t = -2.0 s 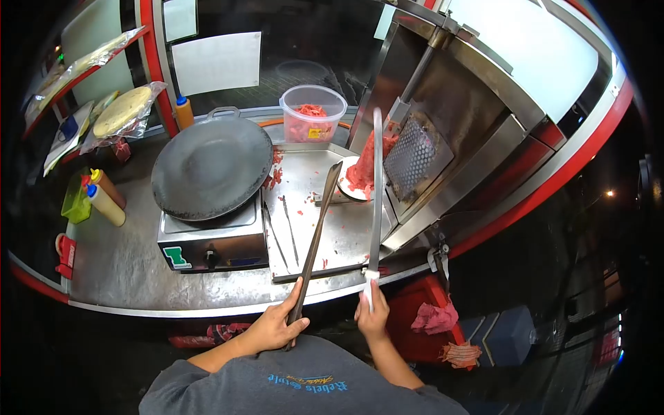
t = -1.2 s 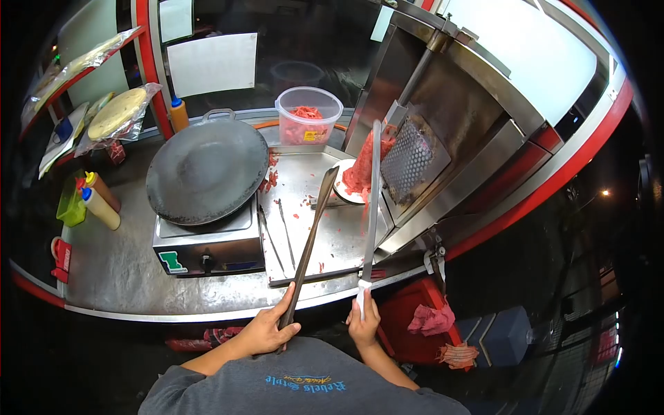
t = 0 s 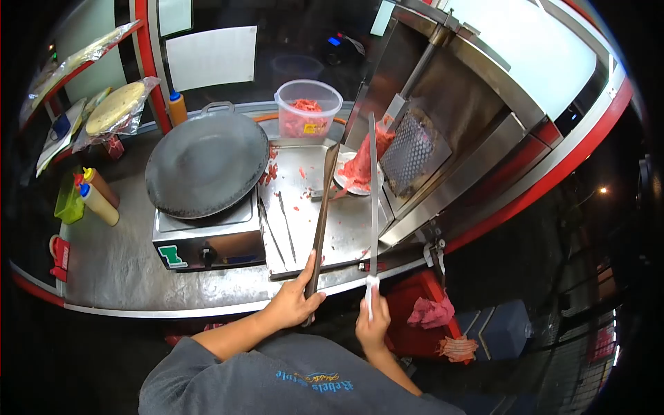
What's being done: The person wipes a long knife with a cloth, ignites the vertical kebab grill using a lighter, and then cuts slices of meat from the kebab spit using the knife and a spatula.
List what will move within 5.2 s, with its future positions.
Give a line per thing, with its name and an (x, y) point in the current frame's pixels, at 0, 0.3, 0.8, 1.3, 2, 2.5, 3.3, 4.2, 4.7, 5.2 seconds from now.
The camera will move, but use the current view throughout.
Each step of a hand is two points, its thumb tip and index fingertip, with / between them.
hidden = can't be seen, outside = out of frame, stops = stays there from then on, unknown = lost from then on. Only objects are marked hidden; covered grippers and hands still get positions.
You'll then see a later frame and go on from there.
long knife with white handle: (375, 218) (376, 184) (374, 202) (370, 231) (365, 209) (368, 229) (375, 177) (374, 186) (371, 205) (364, 214)
long dark wooden spatula: (321, 228) (308, 241) (311, 239) (319, 234) (329, 223) (328, 212) (315, 242) (322, 236) (323, 232) (304, 238)
left hand: (322, 297)/(310, 252) (300, 318)/(291, 276) (304, 319)/(294, 275) (319, 307)/(306, 263) (339, 280)/(321, 239) (339, 249)/(323, 211) (310, 322)/(298, 275) (320, 314)/(308, 268) (324, 306)/(312, 260) (296, 308)/(291, 261)
right hand: (365, 299)/(373, 282) (362, 274)/(372, 255) (361, 284)/(373, 268) (363, 303)/(371, 289) (369, 284)/(377, 261) (393, 315)/(398, 282) (361, 266)/(370, 247) (358, 276)/(369, 258) (359, 288)/(370, 270) (347, 299)/(361, 279)

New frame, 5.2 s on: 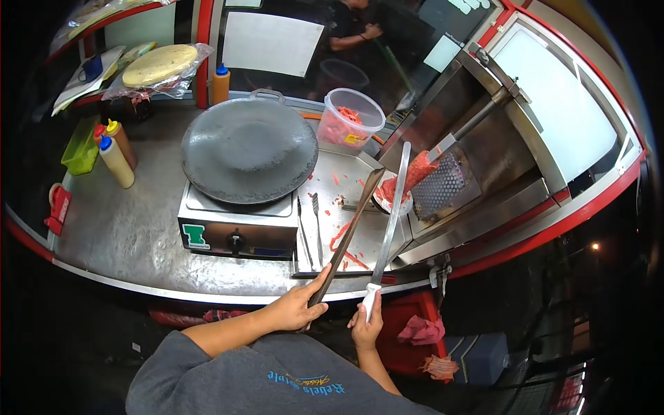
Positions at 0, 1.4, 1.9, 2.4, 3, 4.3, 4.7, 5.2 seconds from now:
long knife with white handle: (391, 230) (397, 237) (390, 236) (410, 209) (406, 206) (394, 243) (411, 250) (405, 269)
long dark wooden spatula: (344, 244) (350, 240) (353, 239) (342, 251) (345, 247) (361, 229) (328, 244) (305, 254)
left hand: (326, 308)/(327, 263) (338, 308)/(336, 262) (348, 302)/(342, 257) (327, 323)/(326, 277) (332, 321)/(330, 275) (371, 277)/(358, 235) (321, 300)/(319, 262) (298, 318)/(298, 273)
right hand: (362, 306)/(378, 289) (366, 305)/(381, 291) (370, 305)/(384, 289) (378, 288)/(394, 272) (375, 286)/(390, 271) (393, 314)/(405, 289) (415, 332)/(424, 309) (431, 337)/(434, 315)

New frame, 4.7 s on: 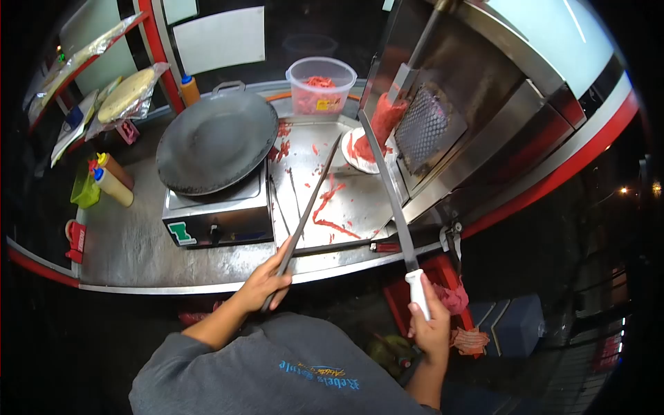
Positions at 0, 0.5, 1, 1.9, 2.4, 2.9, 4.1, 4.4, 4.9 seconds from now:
long knife with white handle: (396, 210) (392, 233) (319, 195) (328, 156) (346, 172) (347, 147) (342, 171) (328, 164) (388, 146)
long dark wooden spatula: (305, 218) (277, 231) (290, 216) (288, 225) (288, 225) (288, 225) (288, 225) (290, 232) (323, 206)
left hand: (292, 278)/(291, 238) (265, 299)/(264, 252) (279, 290)/(272, 250) outside (324, 359)/(316, 357) outside (258, 282)/(271, 278) (284, 282)/(289, 257) (312, 276)/(308, 248)
right hand: (413, 307)/(422, 279) (434, 313)/(435, 285) (324, 280)/(340, 251) (329, 247)/(345, 218) (358, 234)/(363, 201) (352, 238)/(365, 203) (329, 269)/(352, 238) (328, 258)/(347, 224) (375, 242)/(391, 218)

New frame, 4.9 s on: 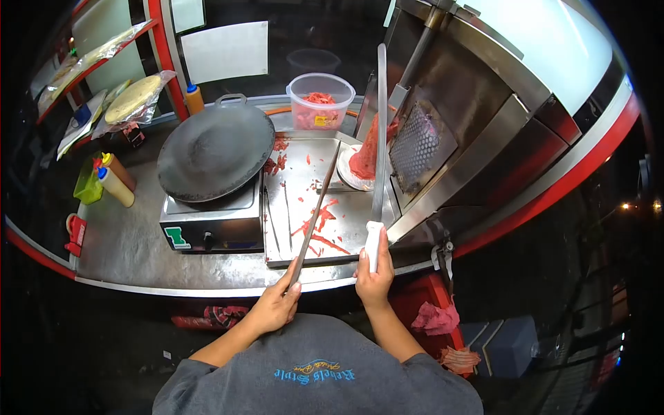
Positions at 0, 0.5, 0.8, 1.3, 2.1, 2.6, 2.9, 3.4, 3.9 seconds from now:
long knife with white handle: (381, 164) (381, 179) (380, 176) (378, 178) (375, 179) (371, 193) (370, 223) (385, 239) (389, 179)
long dark wooden spatula: (314, 220) (313, 224) (317, 226) (322, 224) (326, 219) (332, 214) (332, 212) (335, 200) (318, 231)
left hand: (299, 288)/(297, 260) (296, 297)/(291, 268) (308, 296)/(300, 264) (321, 290)/(308, 257) (331, 282)/(315, 249) (342, 270)/(320, 237) (345, 256)/(325, 225) (348, 233)/(332, 207) (311, 303)/(298, 266)
right hand: (364, 258)/(380, 235) (368, 268)/(383, 248) (367, 268)/(381, 249) (369, 267)/(383, 248) (370, 269)/(383, 248) (373, 276)/(385, 252) (376, 306)/(388, 279) (410, 327)/(418, 291) (372, 281)/(387, 259)

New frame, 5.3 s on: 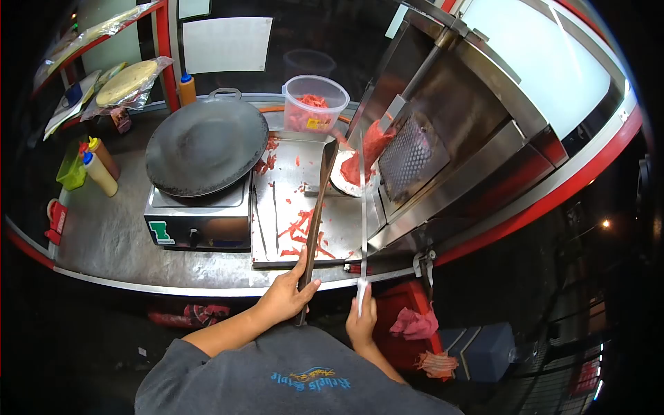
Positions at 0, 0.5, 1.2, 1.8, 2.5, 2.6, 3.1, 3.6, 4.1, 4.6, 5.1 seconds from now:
long knife with white handle: (364, 218) (359, 225) (373, 183) (371, 220) (364, 197) (363, 224) (360, 236) (384, 229) (373, 201) (370, 190) (366, 187)
long dark wooden spatula: (315, 223) (316, 215) (302, 236) (307, 235) (313, 230) (313, 227) (319, 217) (310, 224) (299, 240) (306, 233) (311, 228)
left hand: (320, 285)/(301, 247) (320, 268)/(305, 233) (291, 305)/(281, 267) (307, 301)/(291, 262) (320, 288)/(301, 248) (320, 284)/(302, 244) (331, 264)/(312, 229) (313, 274)/(301, 239) (291, 308)/(281, 267) (300, 302)/(288, 260) (311, 294)/(295, 254)
right hand: (356, 297)/(370, 279) (360, 305)/(374, 281) (353, 274)/(369, 254) (353, 297)/(367, 282) (355, 280)/(369, 260) (355, 301)/(369, 282) (360, 314)/(374, 290) (412, 326)/(418, 294) (354, 288)/(369, 268) (353, 278)/(369, 261) (356, 272)/(370, 254)

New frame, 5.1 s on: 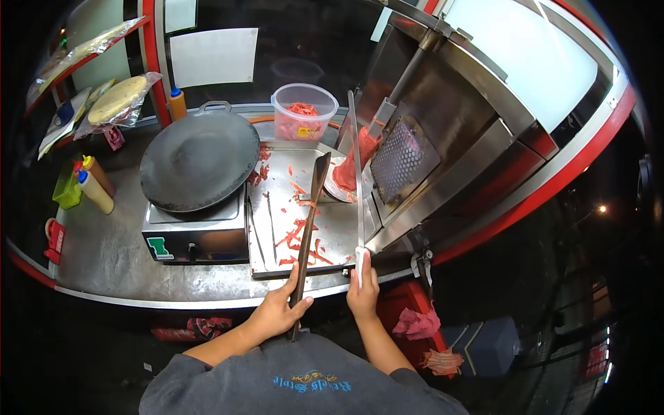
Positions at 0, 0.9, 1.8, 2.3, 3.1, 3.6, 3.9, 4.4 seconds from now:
long knife with white handle: (359, 192) (356, 220) (366, 206) (363, 196) (357, 243) (362, 248) (371, 254) (369, 210)
long dark wooden spatula: (307, 237) (316, 221) (296, 247) (299, 245) (310, 227) (317, 219) (317, 223) (294, 246)
left hand: (311, 301)/(293, 262) (328, 268)/(307, 233) (289, 319)/(276, 277) (298, 310)/(283, 268) (317, 285)/(299, 245) (329, 254)/(312, 224) (327, 247)/(314, 219) (287, 313)/(277, 273)
right hand: (354, 277)/(367, 258) (371, 302)/(381, 274) (355, 292)/(368, 273) (353, 283)/(367, 265) (358, 317)/(370, 296) (374, 330)/(382, 300) (398, 340)/(403, 306) (359, 297)/(373, 276)

